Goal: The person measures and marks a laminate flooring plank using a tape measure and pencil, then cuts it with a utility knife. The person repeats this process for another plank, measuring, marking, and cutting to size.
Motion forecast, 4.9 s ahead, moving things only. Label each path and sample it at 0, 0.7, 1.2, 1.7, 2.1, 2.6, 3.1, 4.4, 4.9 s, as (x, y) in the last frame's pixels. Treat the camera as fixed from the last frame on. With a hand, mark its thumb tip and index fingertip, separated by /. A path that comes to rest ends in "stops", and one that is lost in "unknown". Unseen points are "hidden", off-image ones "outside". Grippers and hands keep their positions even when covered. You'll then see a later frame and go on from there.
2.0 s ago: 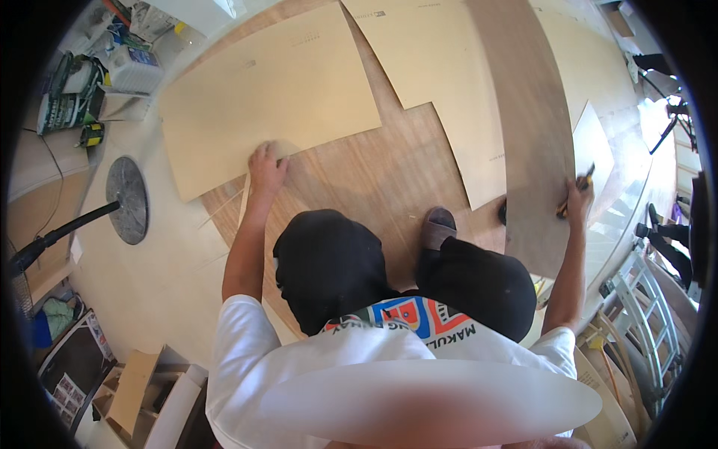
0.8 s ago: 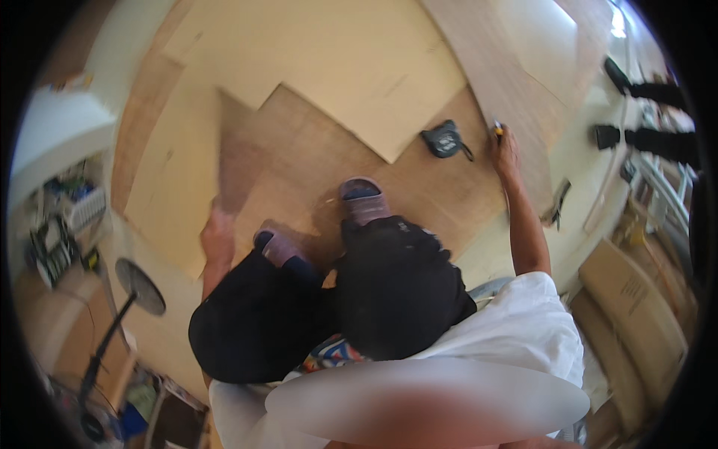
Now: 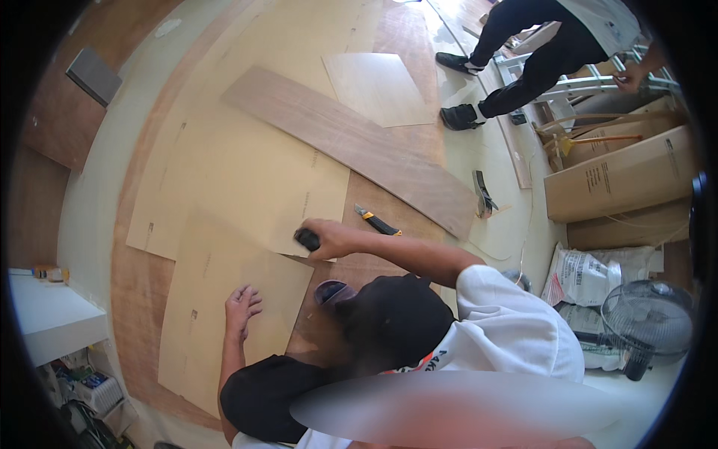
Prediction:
small beige laminate sheet: (228, 309) (224, 314) (224, 314) (231, 324) (229, 323) (233, 317) stops
black tape measure with green blade: (307, 238) (265, 294) (410, 291) (383, 278) (386, 266) (369, 246) (373, 240) stops
left hand: (249, 289)/(249, 285) (251, 306)/(254, 303) (183, 359)/(183, 360) (229, 409)/(228, 419) (254, 406)/(258, 408) (254, 406)/(257, 406) stops
right hand: (311, 257)/(303, 232) (271, 308)/(264, 290) (400, 278)/(399, 267) (390, 278)/(391, 269) (383, 278)/(384, 262) (365, 257)/(362, 238) (369, 249)/(368, 230) stops

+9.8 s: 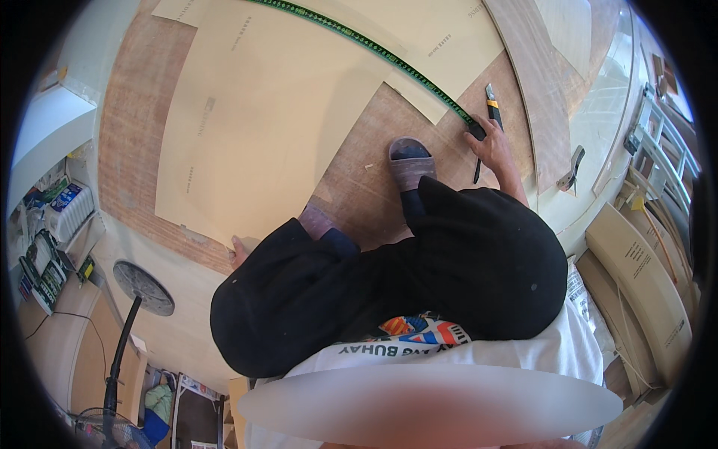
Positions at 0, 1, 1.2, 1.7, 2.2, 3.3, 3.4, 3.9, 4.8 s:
small beige laminate sheet: (259, 127) (259, 127) (259, 127) (259, 127) (259, 127) (259, 127) (259, 127) (257, 125) (186, 199)
black tape measure with green blade: (477, 130) (477, 131) (478, 131) (478, 131) (478, 130) (477, 135) (477, 134) (477, 128) (425, 105)
right hand: (468, 136)/(475, 116) (469, 136)/(475, 116) (469, 136)/(475, 116) (468, 136)/(475, 115) (469, 135)/(475, 116) (468, 139)/(474, 119) (468, 140)/(474, 120) (470, 133)/(476, 115) (411, 106)/(408, 93)

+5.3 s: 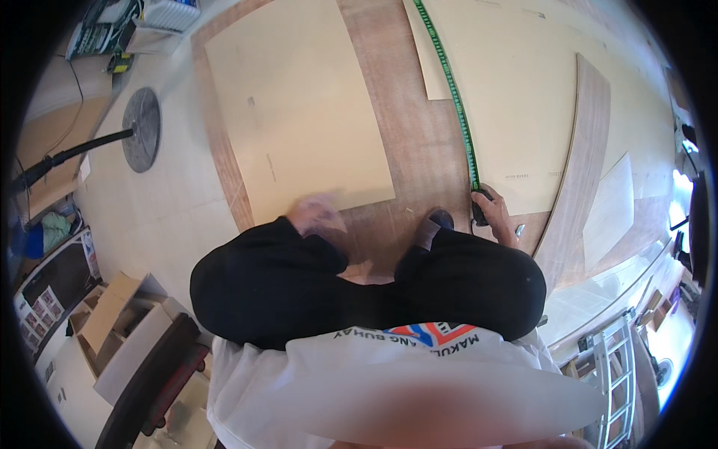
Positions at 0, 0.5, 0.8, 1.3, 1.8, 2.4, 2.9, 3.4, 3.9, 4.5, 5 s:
small beige laminate sheet: (301, 103) (307, 113) (309, 113) (329, 104) stops
black tape measure with green blade: (480, 207) (480, 206) (484, 203) (476, 193) (467, 193) (355, 145) (336, 163) (340, 176) (235, 167) (231, 202) (298, 220)
left hand: (321, 202)/(326, 201) (270, 210)/(261, 202) (275, 211)/(270, 195) (283, 215)/(278, 208) (298, 176)/(296, 162) (334, 130)/(357, 143) (342, 136)/(356, 153) (360, 163)/(367, 155) (248, 162)/(247, 160) (245, 190)/(243, 196) (315, 210)/(309, 213)
right hand: (474, 194)/(474, 187) (472, 195)/(478, 188) (473, 195)/(480, 188) (467, 198)/(473, 188) (458, 196)/(474, 184) (344, 150)/(373, 135) (344, 157)/(353, 157) (358, 162)/(364, 158) (518, 321)/(519, 321) (498, 334)/(498, 338) (466, 201)/(468, 190)

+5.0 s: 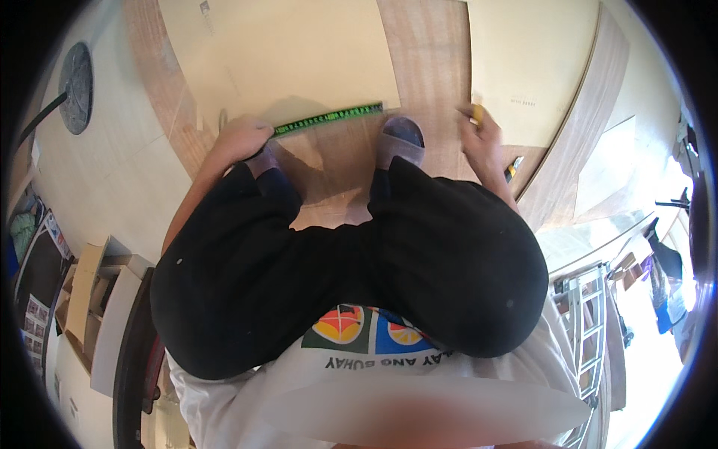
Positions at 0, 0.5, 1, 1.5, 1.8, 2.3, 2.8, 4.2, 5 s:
black tape measure with green blade: (249, 146) (237, 142) (266, 143) (264, 139) (268, 140) (291, 134) stops
yellow pencil: (477, 113) (417, 90) (418, 93) (416, 89) (415, 83) (408, 88) (411, 91) (417, 97) (410, 99)
left hand: (269, 131)/(263, 135) (291, 121)/(285, 127) (291, 121)/(285, 119) (295, 122)/(293, 122) (303, 126)/(309, 116) (330, 139)/(348, 115) (317, 151)/(347, 112) stops
right hand: (459, 121)/(462, 109) (397, 101)/(404, 104) (402, 100)/(407, 105) (401, 100)/(406, 105) (402, 98)/(407, 102) (398, 101)/(403, 105) (402, 103)/(406, 109) (398, 98)/(397, 96) (395, 100)/(395, 95)

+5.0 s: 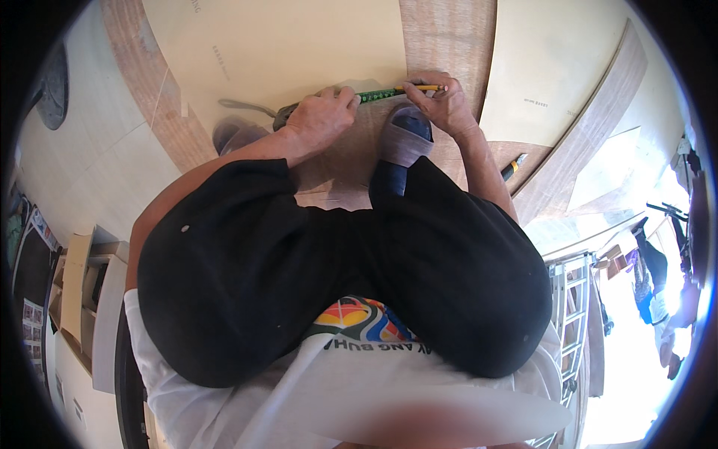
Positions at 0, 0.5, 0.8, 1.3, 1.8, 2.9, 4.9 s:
yellow pencil: (422, 88) (422, 87) (422, 86) (422, 87) (402, 97) hidden hidden
right hand: (406, 88)/(405, 81) (408, 86)/(407, 79) (409, 86)/(406, 80) (409, 87)/(409, 79) (401, 108)/(397, 90) unknown

